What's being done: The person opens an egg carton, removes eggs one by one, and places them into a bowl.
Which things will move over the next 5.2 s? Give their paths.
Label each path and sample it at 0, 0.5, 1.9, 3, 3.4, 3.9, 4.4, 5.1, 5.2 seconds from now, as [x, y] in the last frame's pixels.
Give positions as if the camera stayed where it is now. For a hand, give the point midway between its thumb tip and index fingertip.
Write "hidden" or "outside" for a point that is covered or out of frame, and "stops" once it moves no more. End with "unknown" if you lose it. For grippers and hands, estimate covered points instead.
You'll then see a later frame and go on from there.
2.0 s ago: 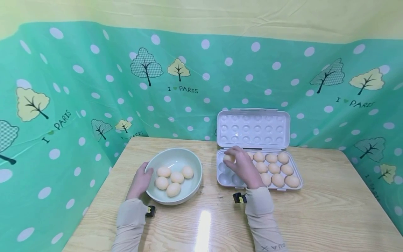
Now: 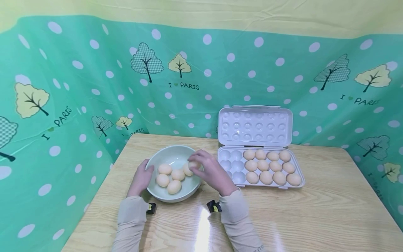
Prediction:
light brown egg: [194, 165] [187, 169] [179, 178] [182, 180] hidden hidden hidden [188, 181] [189, 181]
right hand: [186, 166] [179, 171] [172, 179] [175, 182] [176, 183] [177, 182] [178, 180] [186, 174] [187, 173]

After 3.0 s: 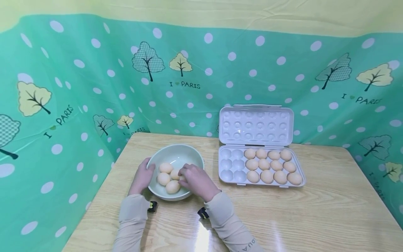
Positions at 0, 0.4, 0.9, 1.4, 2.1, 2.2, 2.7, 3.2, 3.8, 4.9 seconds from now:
light brown egg: [183, 179] hidden hidden hidden [189, 180] stops
right hand: [176, 181] [177, 182] [178, 181] [179, 179] [187, 173] [188, 172] [200, 167] [217, 159] [229, 155] [244, 156]

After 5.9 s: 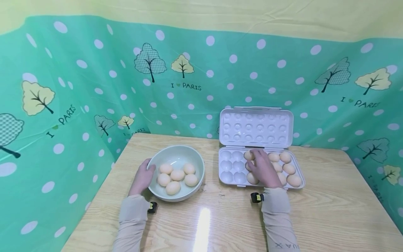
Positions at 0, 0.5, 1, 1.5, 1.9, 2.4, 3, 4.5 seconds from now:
light brown egg: [249, 155] [249, 155] [247, 154] [248, 154] [247, 153] [247, 152] [247, 151] [221, 151]
right hand: [248, 157] [247, 155] [246, 153] [246, 153] [245, 153] [244, 153] [243, 152] [217, 152]

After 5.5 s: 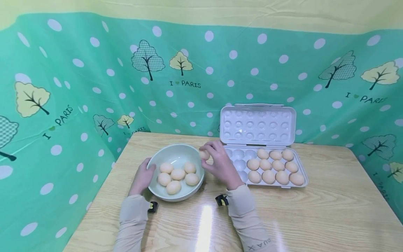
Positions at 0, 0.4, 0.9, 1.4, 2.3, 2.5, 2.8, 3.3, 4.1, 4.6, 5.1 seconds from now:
light brown egg: [204, 154] [200, 156] [193, 161] [189, 165] [183, 169] stops
right hand: [199, 156] [195, 158] [187, 163] [184, 166] [179, 171] [179, 171] [179, 172] [178, 173] [180, 171] [185, 167] [192, 165]

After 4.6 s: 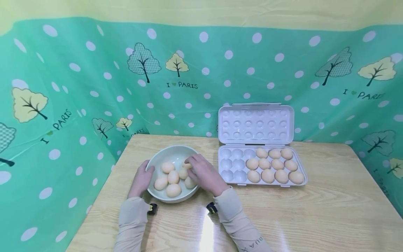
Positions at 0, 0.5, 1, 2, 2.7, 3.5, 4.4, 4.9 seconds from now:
right hand: [183, 168] [190, 166] [197, 163] [224, 158] [236, 160] [244, 165] stops

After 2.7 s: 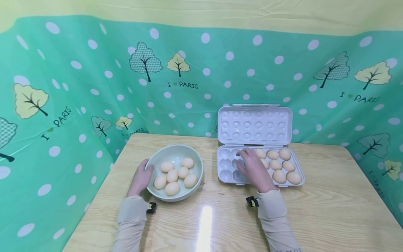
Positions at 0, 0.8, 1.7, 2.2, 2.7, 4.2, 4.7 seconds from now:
light brown egg: [250, 164] [248, 164] [247, 164] [247, 164] [248, 163] [241, 159] [234, 156]
right hand: [235, 160] [243, 165] [244, 164] [244, 163] [244, 161] [238, 158] [229, 155]

